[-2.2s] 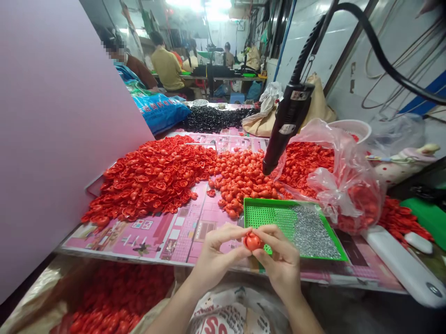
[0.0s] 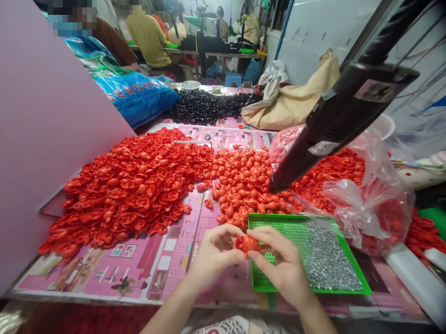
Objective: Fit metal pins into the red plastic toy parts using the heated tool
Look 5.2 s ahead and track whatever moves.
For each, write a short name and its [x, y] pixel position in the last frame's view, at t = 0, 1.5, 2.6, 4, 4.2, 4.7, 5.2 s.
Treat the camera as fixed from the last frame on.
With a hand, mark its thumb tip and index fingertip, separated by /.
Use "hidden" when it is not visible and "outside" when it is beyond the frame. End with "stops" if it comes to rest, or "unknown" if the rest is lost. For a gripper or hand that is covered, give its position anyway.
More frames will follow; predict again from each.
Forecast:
red plastic half shell: hidden hidden hidden hidden [293, 214] [266, 234] [248, 244]
red plastic half shell: hidden hidden hidden hidden hidden [195, 208] [243, 241]
left hand: [248, 254]/[244, 239] [208, 203]/[209, 203] [253, 264]/[244, 236] [197, 209]/[208, 201] [185, 210]/[194, 210] [197, 213]/[200, 211] [248, 247]/[245, 234]
right hand: [251, 250]/[247, 234] [303, 192]/[305, 189] [251, 254]/[252, 240] [310, 197]/[310, 193] [295, 224]/[298, 220] [263, 243]/[272, 231] [252, 253]/[250, 245]

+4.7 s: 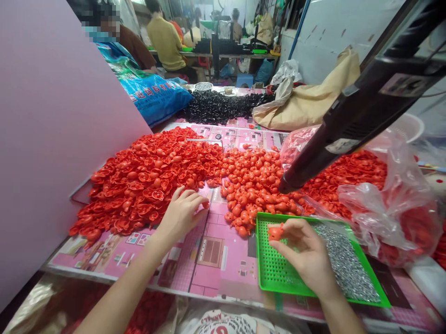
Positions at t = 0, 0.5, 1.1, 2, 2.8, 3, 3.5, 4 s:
red plastic half shell: [276, 233] [257, 241] [259, 241] hidden hidden hidden hidden hidden
red plastic half shell: [205, 203] [252, 237] [257, 237] hidden hidden hidden hidden hidden
red plastic half shell: hidden hidden hidden hidden [266, 228] [262, 231] [275, 228] [285, 225]
red plastic half shell: hidden hidden hidden hidden [252, 223] [254, 233] [250, 229] [249, 231]
left hand: [207, 208]/[210, 206] [257, 244]/[254, 231] [259, 249]/[260, 232] [247, 186]/[250, 182] [247, 219]/[253, 215] [255, 231]/[257, 229] [249, 226]/[252, 226] [250, 231]/[247, 229]
right hand: [272, 242]/[282, 231] [261, 250]/[259, 241] [268, 250]/[265, 242] [305, 189]/[307, 188] [269, 237]/[268, 221] [265, 239]/[263, 228] [273, 230]/[267, 227] [288, 230]/[280, 226]

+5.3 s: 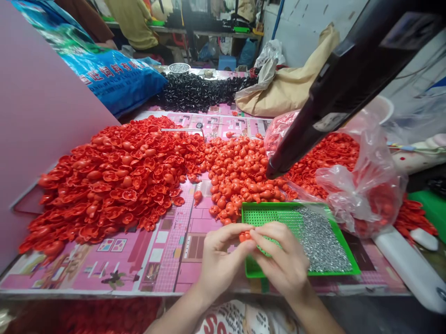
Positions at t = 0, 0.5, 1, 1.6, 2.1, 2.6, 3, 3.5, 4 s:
small silver metal pins: [322, 241] [322, 241] [322, 241] [322, 241] [322, 241] [322, 241] [312, 237] [311, 244] [298, 236]
red plastic half shell: hidden hidden hidden [251, 226] [251, 237] [239, 213] hidden hidden hidden
red plastic half shell: hidden hidden hidden [236, 226] [247, 234] [237, 213] hidden hidden hidden
left hand: [253, 241]/[254, 231] [256, 192]/[256, 175] [216, 175]/[214, 171] [233, 223]/[241, 220] [243, 232]/[248, 225] [243, 218]/[247, 209] [243, 188]/[246, 173] [196, 196]/[196, 190] [192, 198]/[193, 194]
right hand: [254, 247]/[249, 237] [288, 171]/[294, 173] [291, 173]/[293, 164] [250, 236]/[250, 221] [254, 242]/[250, 229] [284, 231]/[281, 217] [302, 235]/[303, 224] [289, 219]/[294, 230] [313, 236]/[308, 217]

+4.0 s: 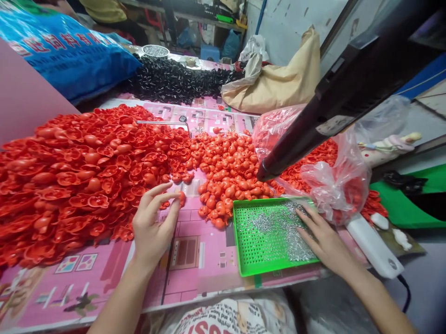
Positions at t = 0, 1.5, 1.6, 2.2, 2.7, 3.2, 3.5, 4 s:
small silver metal pins: [286, 229] [288, 226] [284, 222] [279, 225] [277, 223] [279, 222] [279, 234] [279, 225]
right hand: [299, 228]/[293, 211] [260, 251]/[241, 231] [268, 252]/[249, 231] [267, 255]/[247, 236] [275, 262]/[252, 253] [273, 264]/[249, 250] [260, 242]/[242, 222] [265, 259]/[244, 254]

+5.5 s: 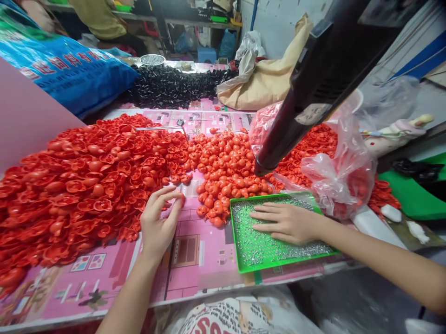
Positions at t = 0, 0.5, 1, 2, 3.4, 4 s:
small silver metal pins: [279, 234] [277, 236] [276, 237] [273, 235] [287, 225] [283, 233]
left hand: [181, 200]/[183, 196] [182, 200]/[183, 196] [183, 203]/[184, 198] [207, 232]/[211, 228] [197, 224]/[199, 220] [197, 224]/[200, 220]
right hand: [274, 237]/[253, 228] [267, 229]/[252, 216] [261, 220]/[252, 213] [279, 213]/[273, 206] [257, 245]/[235, 229] [293, 235]/[274, 228]

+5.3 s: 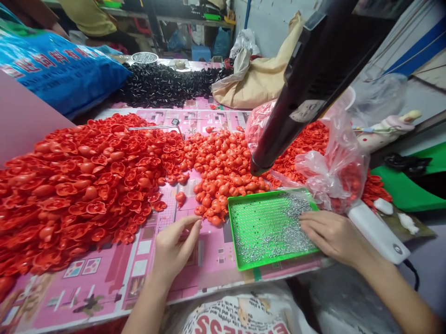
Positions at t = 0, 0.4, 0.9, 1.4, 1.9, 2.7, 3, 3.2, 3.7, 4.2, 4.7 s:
small silver metal pins: [289, 232] [287, 233] [292, 232] [304, 227] [301, 222] [305, 226] [304, 227] [306, 224] [305, 227] [306, 227] [298, 222]
right hand: [302, 229]/[291, 223] [301, 241]/[287, 227] [300, 224]/[291, 211] [249, 282]/[233, 240] [283, 255]/[286, 264] [254, 277]/[255, 267] [256, 287]/[245, 264] [266, 277]/[259, 265] [253, 287]/[249, 265] [261, 300]/[241, 261] [297, 246]/[302, 252]

